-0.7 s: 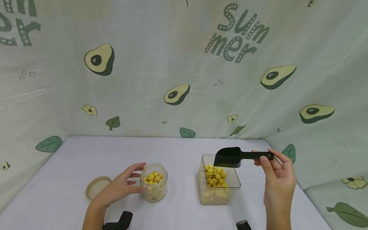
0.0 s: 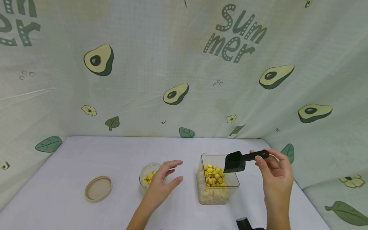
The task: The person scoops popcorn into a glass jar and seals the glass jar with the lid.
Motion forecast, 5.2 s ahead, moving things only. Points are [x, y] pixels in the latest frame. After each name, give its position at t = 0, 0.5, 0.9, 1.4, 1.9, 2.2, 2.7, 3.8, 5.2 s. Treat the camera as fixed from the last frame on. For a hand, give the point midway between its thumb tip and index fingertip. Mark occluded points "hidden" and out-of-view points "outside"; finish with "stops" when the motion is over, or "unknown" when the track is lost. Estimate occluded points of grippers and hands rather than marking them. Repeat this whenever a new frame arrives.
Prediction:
black plastic scoop: [242, 160] [234, 165] [228, 166] [224, 169] [226, 170] [225, 170] [226, 169] [224, 171] [220, 173]
left hand: [183, 172] [202, 181] [204, 183] stops
right hand: [264, 155] [246, 157] [233, 159] [227, 163] [236, 161] [239, 160] [243, 160] [237, 163] [232, 166]

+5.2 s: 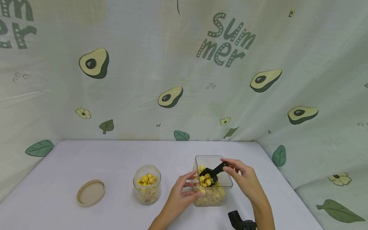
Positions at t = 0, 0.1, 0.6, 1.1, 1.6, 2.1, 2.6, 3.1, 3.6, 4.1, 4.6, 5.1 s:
black plastic scoop: [213, 172] [213, 173] [215, 174] [216, 175] [213, 173] [215, 175] [217, 173] [219, 171] [217, 169] [220, 167] [216, 166] [219, 163]
right hand: [225, 166] [225, 166] [228, 165] [230, 163] [228, 161] [231, 163] [237, 164] [238, 164] [238, 164] [243, 163] [239, 161] [243, 162]

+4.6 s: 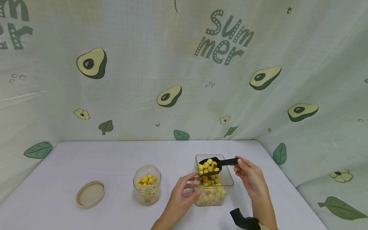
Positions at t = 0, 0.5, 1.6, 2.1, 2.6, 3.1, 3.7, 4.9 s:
black plastic scoop: [216, 165] [219, 162] [216, 155] [207, 154] [195, 156] [180, 160] [170, 165] [170, 169]
left hand: [201, 184] [201, 183] [185, 170] [157, 161] [140, 167] [136, 178] [139, 181] [139, 181]
right hand: [239, 160] [243, 160] [243, 156] [234, 155] [223, 156] [207, 160] [196, 164] [189, 169]

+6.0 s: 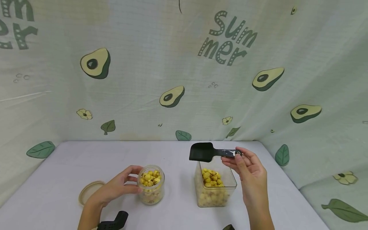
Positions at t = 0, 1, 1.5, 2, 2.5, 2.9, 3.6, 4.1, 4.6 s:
black plastic scoop: [210, 152] [225, 155] [228, 160] [224, 168] [219, 169] [221, 170] [220, 172] [220, 168] [217, 169]
left hand: [142, 181] [155, 172] [182, 172] [203, 183] stops
right hand: [239, 153] [248, 152] [243, 154] [229, 158] [222, 159] [223, 159] [226, 160] stops

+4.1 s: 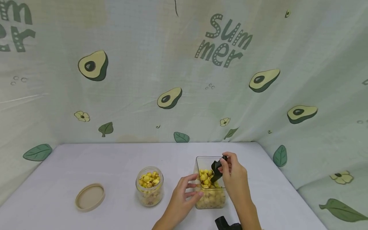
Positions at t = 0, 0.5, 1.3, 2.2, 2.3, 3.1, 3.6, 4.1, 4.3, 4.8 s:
black plastic scoop: [217, 169] [214, 169] [214, 168] [214, 167] [216, 167] [217, 164] [218, 164] [217, 163] [218, 163] [220, 160]
right hand: [224, 159] [224, 160] [227, 158] [234, 159] [238, 159] [240, 158] [241, 159] [239, 158] [240, 158] [245, 158]

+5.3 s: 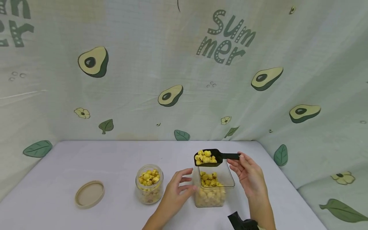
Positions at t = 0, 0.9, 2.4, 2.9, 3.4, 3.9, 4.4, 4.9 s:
black plastic scoop: [216, 157] [202, 155] [176, 167] [175, 167] [178, 165] [169, 171] stops
left hand: [196, 180] [159, 165] [144, 181] stops
right hand: [242, 155] [230, 154] [198, 164] [195, 165] [197, 164] [185, 171] stops

